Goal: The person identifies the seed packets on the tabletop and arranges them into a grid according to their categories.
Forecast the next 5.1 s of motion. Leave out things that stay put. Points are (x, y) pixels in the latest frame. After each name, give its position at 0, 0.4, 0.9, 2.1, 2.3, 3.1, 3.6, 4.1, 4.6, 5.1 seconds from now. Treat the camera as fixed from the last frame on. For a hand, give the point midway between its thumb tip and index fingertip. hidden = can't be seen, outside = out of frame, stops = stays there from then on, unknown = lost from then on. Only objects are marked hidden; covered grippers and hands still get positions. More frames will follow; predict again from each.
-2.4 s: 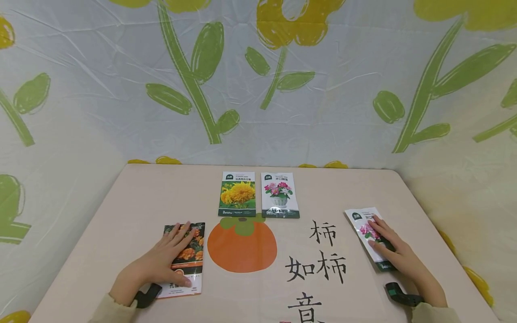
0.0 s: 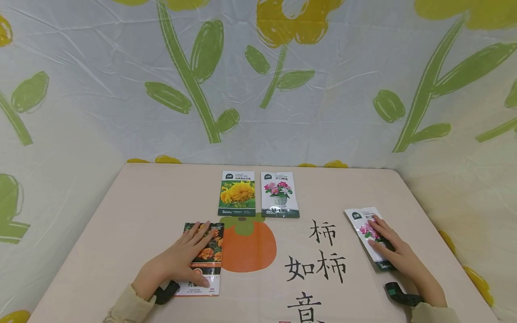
orange marigold seed packet: (201, 258) (204, 258) (206, 259) hidden hidden hidden (219, 259) (223, 259) (226, 259) (230, 259)

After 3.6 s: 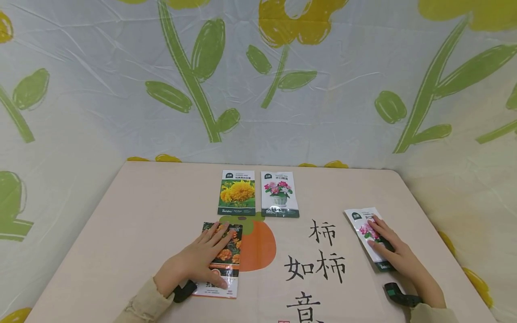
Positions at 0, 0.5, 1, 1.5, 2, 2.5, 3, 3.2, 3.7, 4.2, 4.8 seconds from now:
orange marigold seed packet: (219, 258) (223, 258) (226, 258) (230, 258) (234, 257) stops

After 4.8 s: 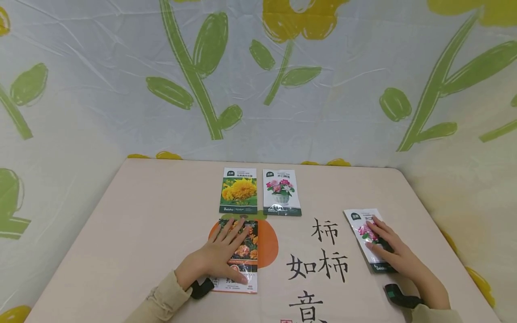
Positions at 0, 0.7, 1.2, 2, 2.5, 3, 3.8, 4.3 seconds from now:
pink flower seed packet: (370, 240) (367, 240) (363, 241) (361, 242) (359, 243) (357, 243) (352, 245) (347, 247)
right hand: (376, 234) (372, 235) (369, 236) (365, 238) (363, 240) (360, 240) (354, 239) (349, 244)

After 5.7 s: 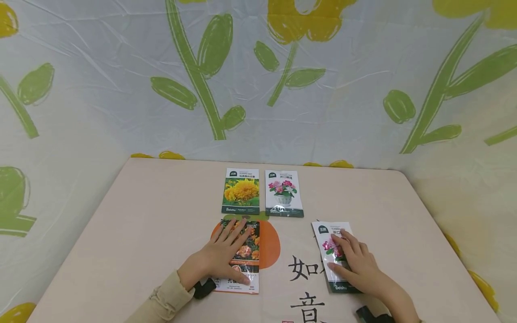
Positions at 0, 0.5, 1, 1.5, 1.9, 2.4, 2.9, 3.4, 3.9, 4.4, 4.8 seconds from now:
pink flower seed packet: (337, 256) (330, 258) (327, 259) (323, 260) (320, 261) (314, 260) (310, 259) (305, 259) (302, 258) (297, 259) (294, 258)
right hand: (337, 252) (331, 253) (327, 253) (321, 255) (318, 255) (312, 253) (307, 252) (303, 252) (300, 252) (295, 252) (291, 251)

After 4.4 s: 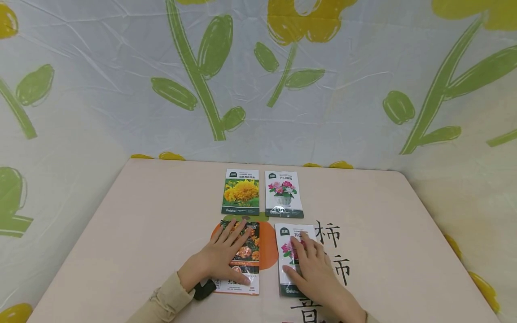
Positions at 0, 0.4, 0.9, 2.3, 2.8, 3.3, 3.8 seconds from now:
right hand: (294, 252) (291, 252) (287, 252) (283, 251) (283, 250) (286, 247) (292, 239)

